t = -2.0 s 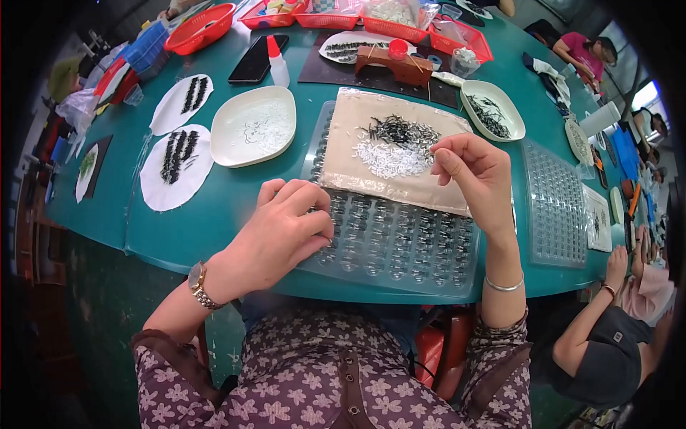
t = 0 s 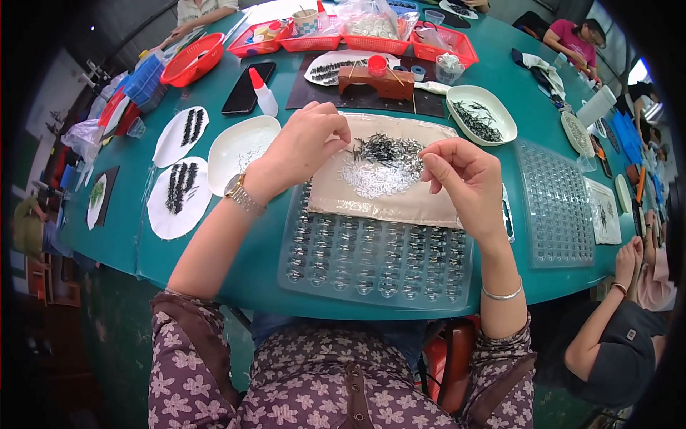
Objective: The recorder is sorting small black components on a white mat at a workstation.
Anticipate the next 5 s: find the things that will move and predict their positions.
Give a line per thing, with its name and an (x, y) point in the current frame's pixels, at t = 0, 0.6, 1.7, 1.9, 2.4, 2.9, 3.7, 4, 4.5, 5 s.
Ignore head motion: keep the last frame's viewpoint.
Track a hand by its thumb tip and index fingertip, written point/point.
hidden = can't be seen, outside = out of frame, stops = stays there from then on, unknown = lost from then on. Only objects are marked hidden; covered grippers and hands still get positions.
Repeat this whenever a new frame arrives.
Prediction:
small black component: hidden hidden (373, 187) (373, 186) (381, 184) (381, 184) (377, 185) (371, 189) (353, 208) (359, 207)
left hand: (340, 143)/(339, 142) (337, 151)/(337, 147) (359, 192)/(364, 187) (357, 191)/(361, 187) (363, 190)/(369, 185) (367, 189)/(372, 187) (363, 192)/(366, 189) (356, 195)/(363, 190) (339, 214)/(338, 210) (346, 207)/(345, 204)

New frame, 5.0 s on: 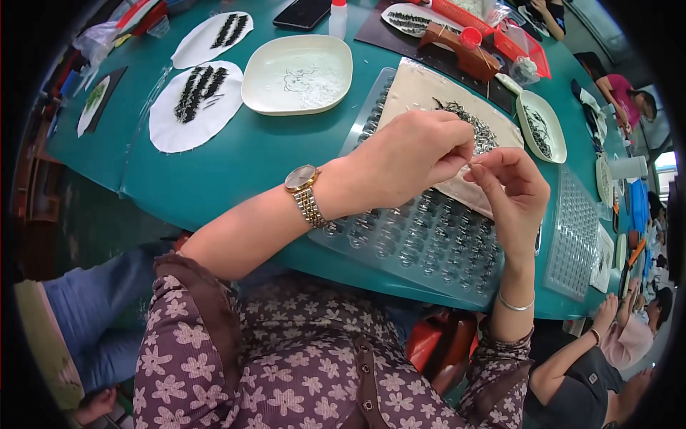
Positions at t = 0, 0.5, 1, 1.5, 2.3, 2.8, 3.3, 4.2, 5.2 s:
small black component: (469, 164) (473, 161) (298, 204) (308, 219) (335, 301) (311, 211) (310, 237) (355, 206) (387, 246)
left hand: (455, 159)/(459, 155) (462, 157)/(462, 153) (306, 227)/(303, 217) (300, 232)/(298, 227) (323, 311)/(323, 308) (298, 230)/(297, 226) (294, 252)/(294, 248) (348, 215)/(349, 213) (371, 248)/(381, 244)
right hand: (474, 169)/(482, 161) (476, 165)/(486, 156) (397, 319)/(424, 286) (392, 306)/(409, 290) (403, 374)/(419, 365) unknown

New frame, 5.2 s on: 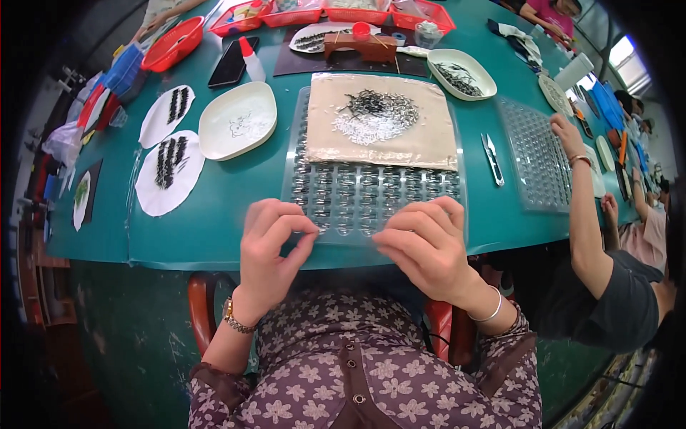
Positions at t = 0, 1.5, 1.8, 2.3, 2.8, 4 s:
small black component: (319, 233) (319, 239) (313, 230) (331, 219) hidden hidden
left hand: (310, 239)/(310, 231) (311, 248)/(312, 241) (302, 233)/(303, 227) (320, 216)/(322, 209) (334, 99)/(333, 97) (416, 101)/(422, 96)
right hand: (382, 246)/(381, 236) (356, 257)/(351, 256) (359, 254)/(352, 250) (373, 246)/(367, 242) (368, 239)/(362, 234) (463, 91)/(466, 89)

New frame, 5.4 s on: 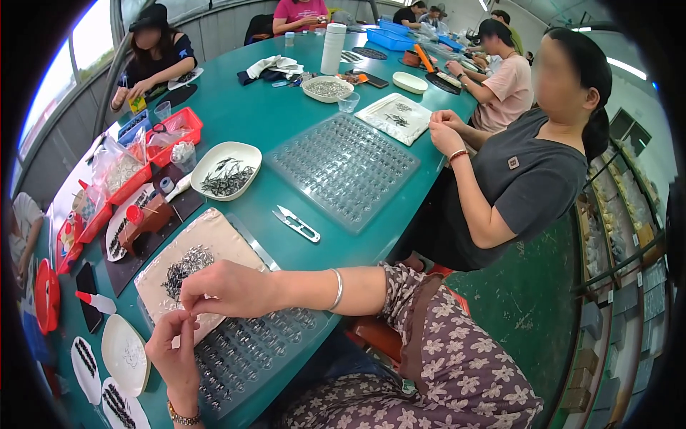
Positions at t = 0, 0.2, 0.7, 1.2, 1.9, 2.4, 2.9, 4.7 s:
small black component: (194, 314) (190, 313) (188, 330) (186, 347) (176, 353) (171, 345) (174, 368) (172, 358)
left hand: (187, 321)/(186, 315) (186, 320)/(185, 313) (189, 331)/(190, 324) (184, 353)/(181, 349) (175, 360)/(174, 359) (174, 361)/(172, 358) (174, 376)/(170, 374) (174, 366)/(169, 364)
right hand: (201, 315)/(197, 309) (198, 313)/(195, 307) (196, 318)/(196, 315) (193, 344)/(186, 340) (183, 281)/(181, 276) (182, 336)/(174, 333) (186, 366)/(175, 367) (181, 355)/(173, 358)

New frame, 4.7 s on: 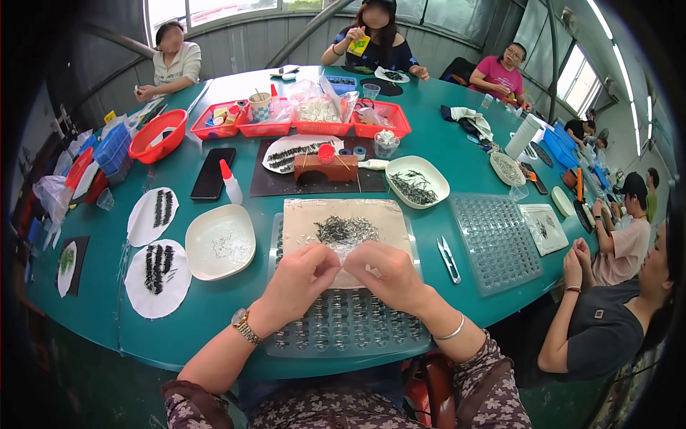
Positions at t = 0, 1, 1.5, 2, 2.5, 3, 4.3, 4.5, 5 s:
small black component: (342, 266) (341, 274) (336, 268) (340, 267) (349, 261) (357, 256) (337, 287) (321, 310) (302, 349)
left hand: (332, 273)/(332, 268) (332, 279)/(332, 276) (326, 273)/(329, 269) (329, 274)/(331, 270) (336, 269)/(338, 265) (347, 265)/(349, 261) (325, 288)/(329, 284) (312, 316)/(313, 311) (294, 352)/(294, 348)
right hand: (353, 269)/(351, 266) (352, 275)/(349, 273) (348, 273)/(346, 266) (352, 271)/(348, 267) (358, 267)/(355, 261) (366, 263)/(365, 260) (344, 289)/(339, 287) (344, 289)/(338, 286) (350, 280)/(344, 278)

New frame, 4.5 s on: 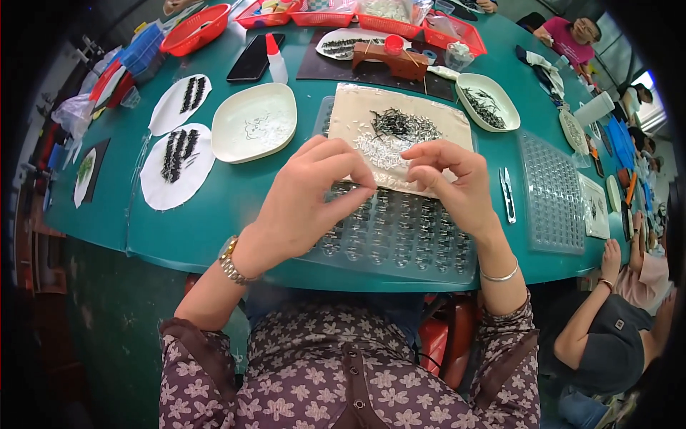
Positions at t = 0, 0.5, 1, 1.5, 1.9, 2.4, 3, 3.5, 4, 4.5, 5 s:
small black component: (376, 190) (336, 242) (345, 240) hidden hidden hidden hidden hidden hidden hidden hidden
small black component: hidden hidden hidden hidden (408, 118) (424, 117) (426, 126) (422, 136) (422, 134) (418, 137) (412, 129)
left hand: (362, 197)/(365, 189) (325, 246)/(327, 239) (333, 239)/(335, 231) (381, 124)/(385, 120) (396, 114)/(401, 112) (402, 121)/(417, 119) (404, 133)/(415, 129) (407, 141)/(413, 138) (408, 141)/(414, 137) (406, 141)/(411, 139) (398, 136)/(402, 132)
right hand: (411, 170)/(403, 164) (418, 163)/(411, 158) (433, 146)/(425, 142) (464, 119)/(454, 116) (462, 121)/(455, 119) (437, 151)/(440, 147) (438, 139)/(439, 133) (427, 140)/(431, 125) (429, 141)/(431, 124) (424, 144)/(425, 127) (425, 143)/(427, 132)

